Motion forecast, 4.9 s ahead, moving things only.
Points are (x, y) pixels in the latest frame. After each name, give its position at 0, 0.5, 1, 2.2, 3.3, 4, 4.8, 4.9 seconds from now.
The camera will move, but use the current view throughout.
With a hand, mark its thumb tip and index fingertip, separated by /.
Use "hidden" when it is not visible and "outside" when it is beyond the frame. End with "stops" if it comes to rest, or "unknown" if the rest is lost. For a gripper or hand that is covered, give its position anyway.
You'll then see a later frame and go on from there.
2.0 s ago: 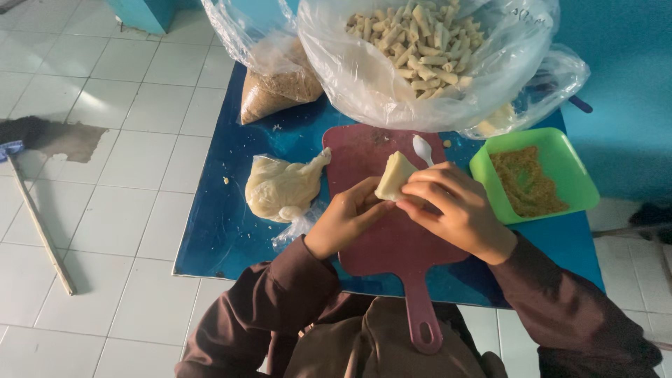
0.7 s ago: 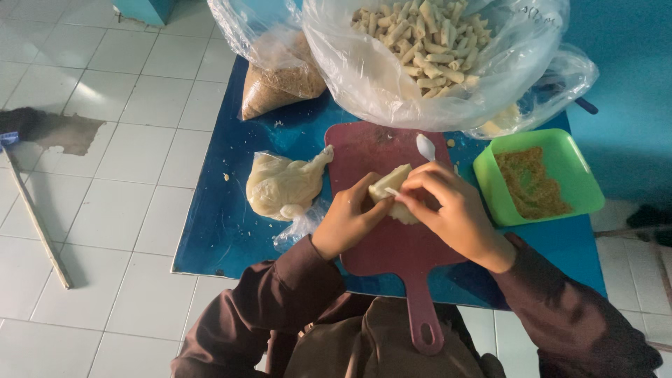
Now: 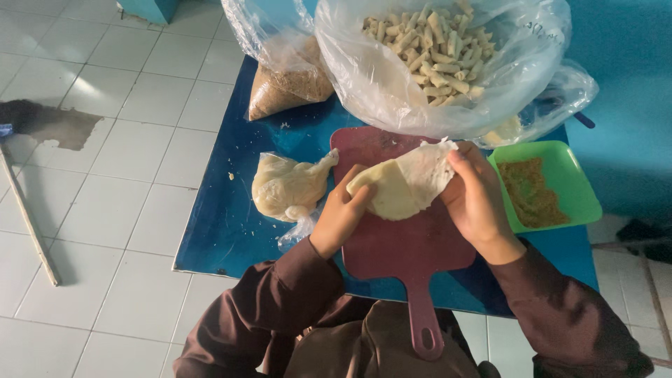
stack of pale yellow pastry wrappers: (383, 190) (357, 160) (401, 177) (411, 208) (361, 158) (367, 161) (364, 171) (363, 171)
thin pastry wrapper sheet: (428, 172) (402, 169) hidden (410, 164) hidden hidden hidden hidden
thin pastry wrapper sheet: hidden hidden hidden hidden (409, 166) (412, 167) (411, 180) (411, 180)
left hand: (372, 187)/(378, 178) (349, 169)/(350, 152) (400, 197)/(398, 172) (412, 209)/(408, 193) (338, 162)/(351, 149) (347, 164)/(359, 154) (343, 171)/(357, 162) (342, 171)/(356, 162)
right hand: (456, 154)/(446, 150) (400, 197)/(406, 178) (428, 192)/(428, 177) (419, 195)/(414, 184) (419, 186)/(410, 174) (407, 190)/(411, 178) (416, 169)/(421, 165) (415, 167)/(420, 164)

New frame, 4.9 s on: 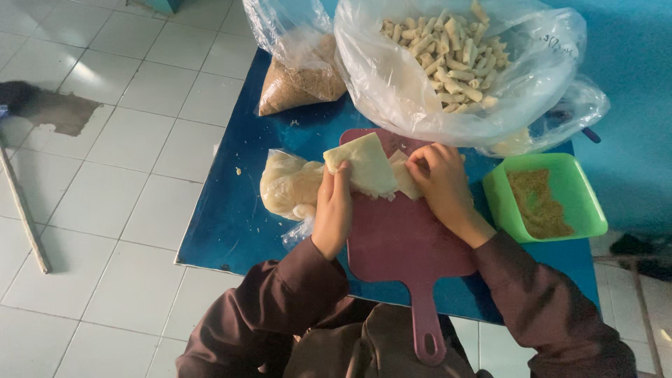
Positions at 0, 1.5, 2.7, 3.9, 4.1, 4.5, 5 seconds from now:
stack of pale yellow pastry wrappers: (362, 165) (391, 168) (387, 180) (360, 168) stops
thin pastry wrapper sheet: hidden hidden (417, 166) (400, 164) (398, 163) (400, 172) (398, 167)
left hand: (343, 164)/(356, 156) (390, 197)/(386, 173) (386, 186)/(386, 177) (340, 163)/(356, 155) stops
right hand: (409, 164)/(413, 161) (401, 188)/(409, 176) (427, 158)/(426, 156) (397, 186)/(403, 176) (396, 186)/(401, 177) (414, 182)/(423, 174) (401, 204)/(402, 193)

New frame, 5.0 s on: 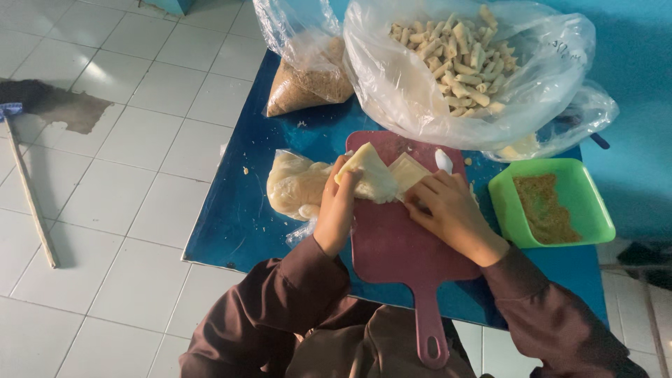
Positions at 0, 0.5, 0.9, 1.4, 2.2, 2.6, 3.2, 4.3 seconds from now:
stack of pale yellow pastry wrappers: (369, 174) (374, 177) (404, 184) (402, 187) (398, 199) (395, 200) (396, 197) (359, 187)
left hand: (354, 171)/(365, 160) (363, 174)/(373, 165) (402, 211)/(406, 186) (403, 209)/(406, 188) (399, 211)/(397, 187) (389, 203)/(399, 186) (393, 195)/(396, 187) (344, 172)/(359, 164)
right hand: (410, 211)/(411, 201) (412, 208)/(415, 196) (416, 203)/(423, 189) (418, 204)/(424, 194) (422, 197)/(421, 191) (440, 179)/(436, 177) (432, 180)/(413, 173) (433, 191)/(428, 158)

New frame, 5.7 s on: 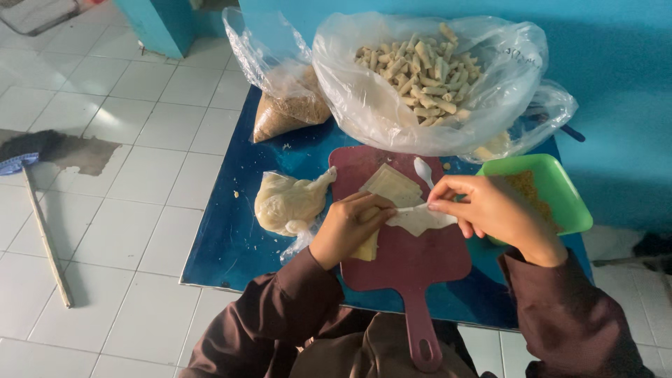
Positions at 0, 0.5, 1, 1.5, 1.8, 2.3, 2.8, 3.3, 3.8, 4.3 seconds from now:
stack of pale yellow pastry wrappers: (366, 246) (349, 241) (350, 244) (368, 225) (402, 207) (393, 197) (391, 195) (397, 211) stops
thin pastry wrapper sheet: (419, 218) (389, 190) (391, 190) (392, 173) stops
left hand: (392, 214)/(391, 207) (374, 207)/(375, 203) (376, 214)/(374, 209) (360, 180)/(377, 184) (381, 200)/(394, 198) (385, 213)/(394, 198) (389, 215)/(393, 199) (387, 216)/(395, 202) (389, 210)/(395, 200) (383, 208)/(395, 196)
right hand: (432, 207)/(432, 209) (411, 209)/(409, 200) (409, 218)/(410, 209) (388, 249)/(383, 211) (411, 202)/(410, 187) (408, 221)/(409, 205) (407, 221)/(403, 206) (421, 203)/(421, 195) (407, 199)/(403, 191) (421, 182)/(412, 178)

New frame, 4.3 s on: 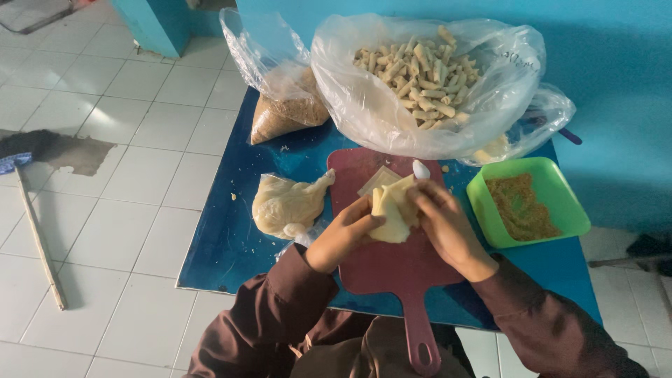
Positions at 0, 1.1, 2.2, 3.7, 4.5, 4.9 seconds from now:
thin pastry wrapper sheet: (404, 196) (383, 202) (390, 196) (386, 185) stops
left hand: (378, 216)/(390, 204) (383, 227)/(379, 211) (378, 226)/(380, 218) (378, 217)/(386, 202) stops
right hand: (417, 190)/(408, 186) (406, 230)/(400, 206) (404, 205)/(408, 200) (402, 221)/(400, 210) (405, 212)/(401, 206) (402, 222)/(400, 216)

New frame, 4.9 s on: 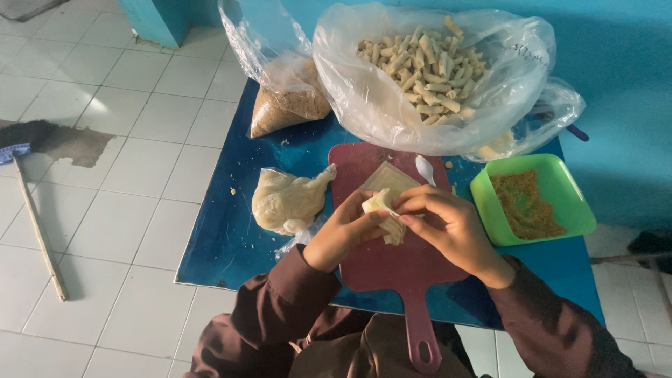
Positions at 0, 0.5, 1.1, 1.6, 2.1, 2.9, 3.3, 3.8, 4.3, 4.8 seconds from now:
stack of pale yellow pastry wrappers: (384, 213) (382, 207) (384, 215) (340, 228) (364, 258) hidden hidden (375, 215) (394, 212) (389, 200)
thin pastry wrapper sheet: hidden hidden (403, 205) (428, 189) (400, 221) (391, 201) (390, 202) (394, 181) stops
left hand: (380, 211)/(385, 198) (386, 217)/(386, 196) (373, 210)/(378, 195) (330, 183)/(352, 190) (384, 230)/(393, 217) (381, 218)/(378, 203) (382, 222)/(379, 208) (370, 215)/(370, 177) (379, 213)/(385, 195) (383, 218)/(384, 191)
right hand: (404, 220)/(402, 213) (401, 224)/(401, 212) (423, 190)/(414, 191) (466, 165)/(452, 168) (413, 204)/(396, 193) (406, 211)/(404, 200) (406, 212)/(403, 201) (385, 241)/(386, 211) (411, 213)/(410, 198) (401, 230)/(400, 216)

